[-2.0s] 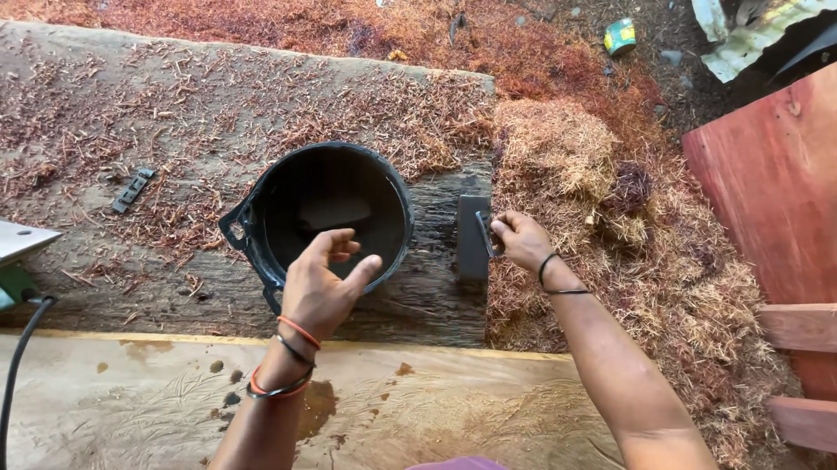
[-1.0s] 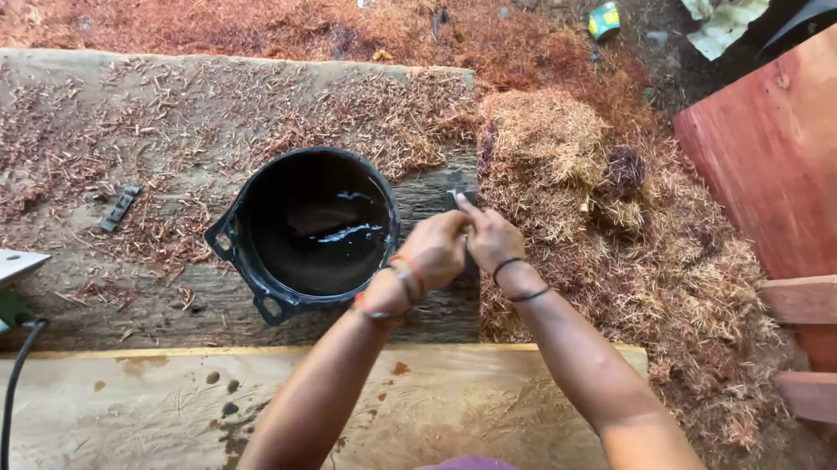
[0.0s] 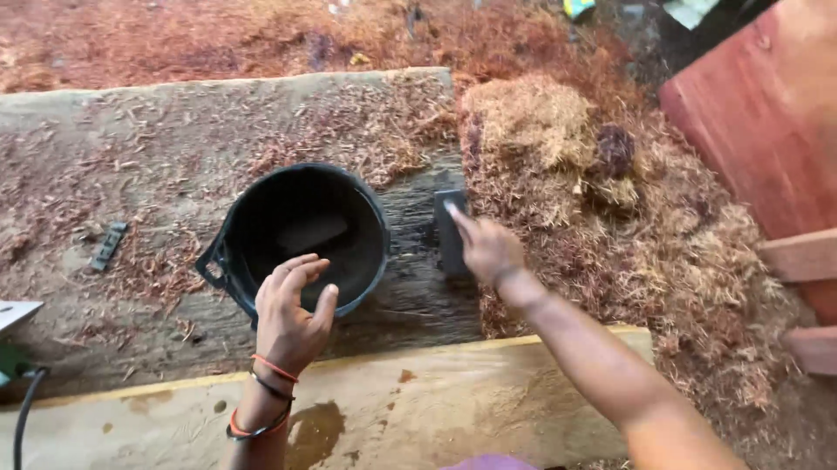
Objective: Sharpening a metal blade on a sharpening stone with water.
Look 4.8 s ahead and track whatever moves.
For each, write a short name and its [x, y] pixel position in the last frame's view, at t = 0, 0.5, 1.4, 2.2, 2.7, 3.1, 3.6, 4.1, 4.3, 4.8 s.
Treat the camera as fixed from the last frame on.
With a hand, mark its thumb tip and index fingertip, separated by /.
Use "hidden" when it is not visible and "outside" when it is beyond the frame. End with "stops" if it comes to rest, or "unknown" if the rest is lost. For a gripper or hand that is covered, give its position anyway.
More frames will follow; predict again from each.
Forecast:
small slotted metal planer blade: [456, 218] [450, 223] [463, 250] [452, 219] [448, 224] [450, 231] [456, 245] [439, 211] [456, 266] [442, 216]
left hand: [330, 296]/[324, 272] [333, 304]/[327, 264] [340, 312]/[326, 281] [347, 318]/[334, 289] [344, 320]/[330, 290] [346, 321]/[331, 289] stops
right hand: [464, 238]/[450, 217] [452, 235]/[447, 214] [467, 269]/[457, 248] [458, 230]/[452, 213] [451, 241]/[443, 218] [457, 254]/[447, 232] [460, 250]/[449, 229] [444, 226]/[436, 207] [460, 267]/[449, 244] [449, 229]/[441, 209]

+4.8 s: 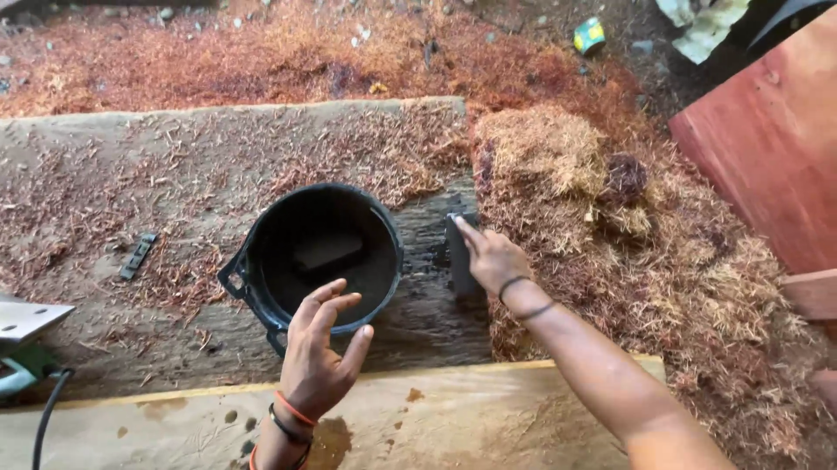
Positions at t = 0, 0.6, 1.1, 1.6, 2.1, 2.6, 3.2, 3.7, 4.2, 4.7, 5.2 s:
small slotted metal planer blade: [460, 228] [472, 269] [464, 234] [463, 222] [472, 271] [471, 234] [469, 272] [467, 233] [462, 238] [468, 273] [462, 238]
left hand: [367, 328]/[354, 297] [361, 330]/[349, 298] [358, 335]/[347, 304] [345, 350]/[333, 322] [346, 357]/[336, 331] [351, 357]/[342, 333] [349, 352]/[340, 328] [359, 349]/[351, 326] [372, 360]/[366, 330] [370, 357]/[363, 325] [375, 364]/[368, 332]
right hand: [467, 241]/[459, 221] [478, 278]/[468, 255] [465, 247]/[458, 227] [468, 237]/[462, 215] [478, 288]/[467, 262] [476, 248]/[469, 226] [476, 291]/[466, 266] [475, 249]/[466, 230] [467, 251]/[458, 232] [475, 290]/[464, 266] [470, 250]/[461, 230]

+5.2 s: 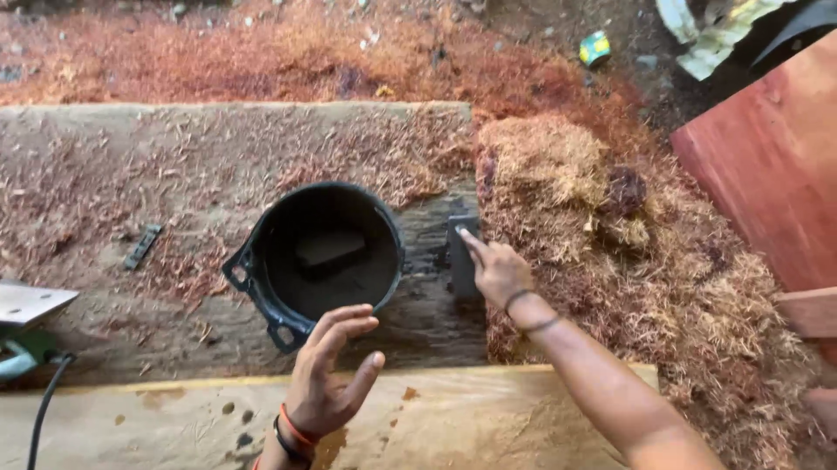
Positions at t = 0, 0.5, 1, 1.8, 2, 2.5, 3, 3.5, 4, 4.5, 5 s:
small slotted metal planer blade: [466, 240] [467, 228] [467, 211] [457, 299] [446, 304] [445, 306] [452, 307] [455, 307] [483, 297] [497, 304] [485, 282]
left hand: [377, 360]/[371, 327] [387, 357]/[380, 323] [388, 356]/[383, 320] [442, 313]/[449, 291] [441, 322]/[435, 294] [445, 323]/[439, 294] [454, 322]/[448, 295] [457, 322]/[449, 296] [358, 275]/[342, 272] [504, 301]/[504, 281] [428, 286]/[420, 263]
right hand: [473, 252]/[465, 233] [472, 244]/[466, 224] [474, 220]/[466, 198] [479, 283]/[463, 292] [445, 344]/[475, 285] [433, 353]/[454, 300] [443, 354]/[458, 298] [446, 356]/[461, 301] [476, 320]/[494, 287] [480, 329]/[492, 290] [475, 306]/[488, 280]

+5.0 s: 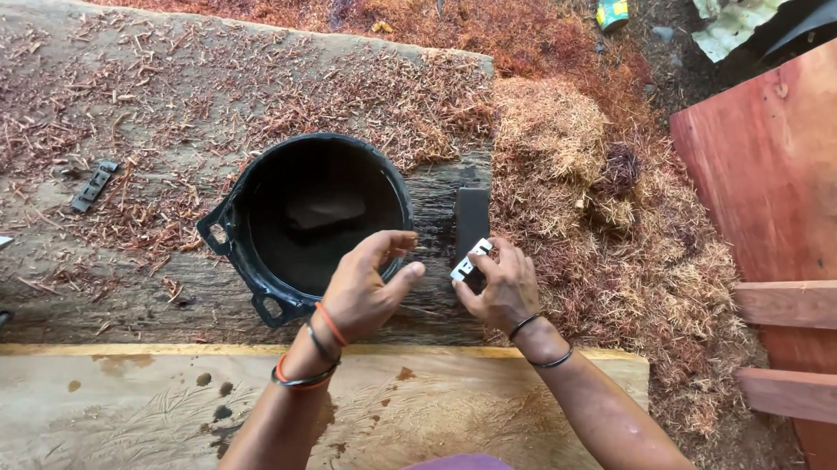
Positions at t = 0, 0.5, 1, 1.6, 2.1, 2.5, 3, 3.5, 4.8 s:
small slotted metal planer blade: [471, 260] [473, 227] [468, 267] [473, 248] [482, 223] [487, 220] [471, 255] [482, 212] [430, 328]
left hand: [421, 267]/[412, 239] [369, 268]/[360, 240] [346, 279]/[336, 252] [341, 283]/[332, 253] [335, 284]/[325, 253] [334, 285]/[324, 254] [341, 287]/[331, 257] [337, 294]/[326, 262] [400, 335]/[412, 308]
right hand: [459, 284]/[474, 258] [460, 249]/[478, 225] [458, 294]/[474, 268] [459, 272]/[476, 250] [466, 246]/[484, 224] [473, 241]/[491, 221] [459, 280]/[475, 258] [468, 232]/[486, 212] [414, 365]/[463, 304]

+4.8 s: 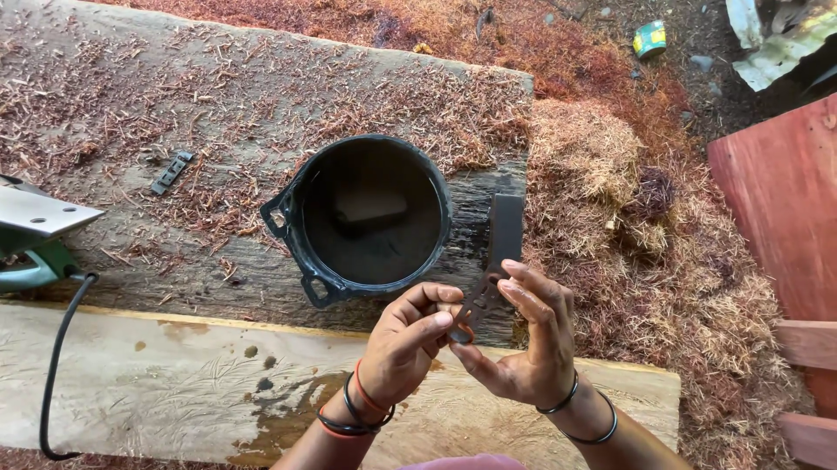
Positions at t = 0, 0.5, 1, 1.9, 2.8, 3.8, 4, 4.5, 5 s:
small slotted metal planer blade: [472, 309] [470, 316] [462, 324] [462, 313] [504, 246] [499, 232] [496, 237] [492, 255] [501, 220]
left hand: [443, 316]/[454, 295] [446, 314]/[457, 298] [442, 310]/[454, 298] [455, 333]/[459, 283] [424, 309]/[406, 270] [425, 308]/[408, 268] [410, 293]/[394, 256] [395, 292]/[379, 251] [400, 288]/[384, 252]
right hand: [456, 340]/[506, 283] [455, 350]/[502, 289] [445, 361]/[493, 297] [472, 329]/[456, 317] [513, 235]/[508, 243] [510, 227]/[515, 214] [503, 243]/[501, 222] [498, 253]/[494, 228] [503, 239]/[503, 217]

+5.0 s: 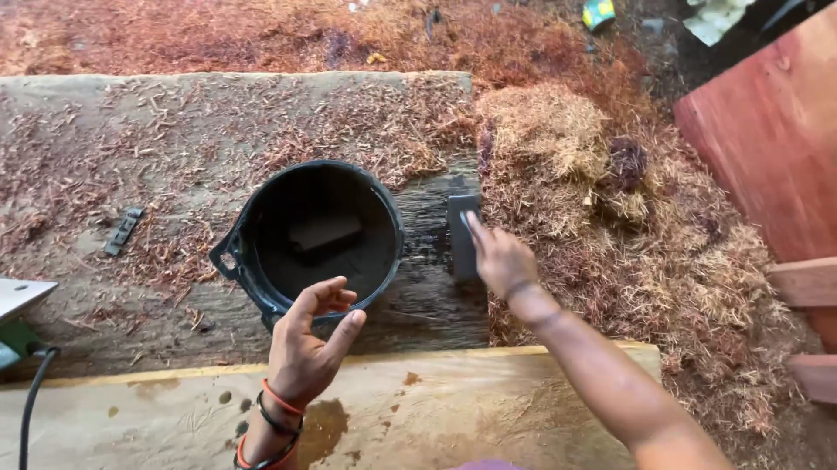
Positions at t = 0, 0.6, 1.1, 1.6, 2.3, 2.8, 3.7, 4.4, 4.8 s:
small slotted metal planer blade: [469, 228] [474, 271] [464, 231] [461, 231] [464, 225] [464, 247] [462, 230] [468, 265] [466, 255]
right hand: [474, 247]/[471, 225] [481, 273]/[474, 245] [467, 246]/[462, 224] [465, 243]/[463, 219] [472, 235]/[466, 214] [470, 255]/[464, 230] [467, 251]/[461, 228] [474, 272]/[465, 249] [471, 265]/[461, 243]

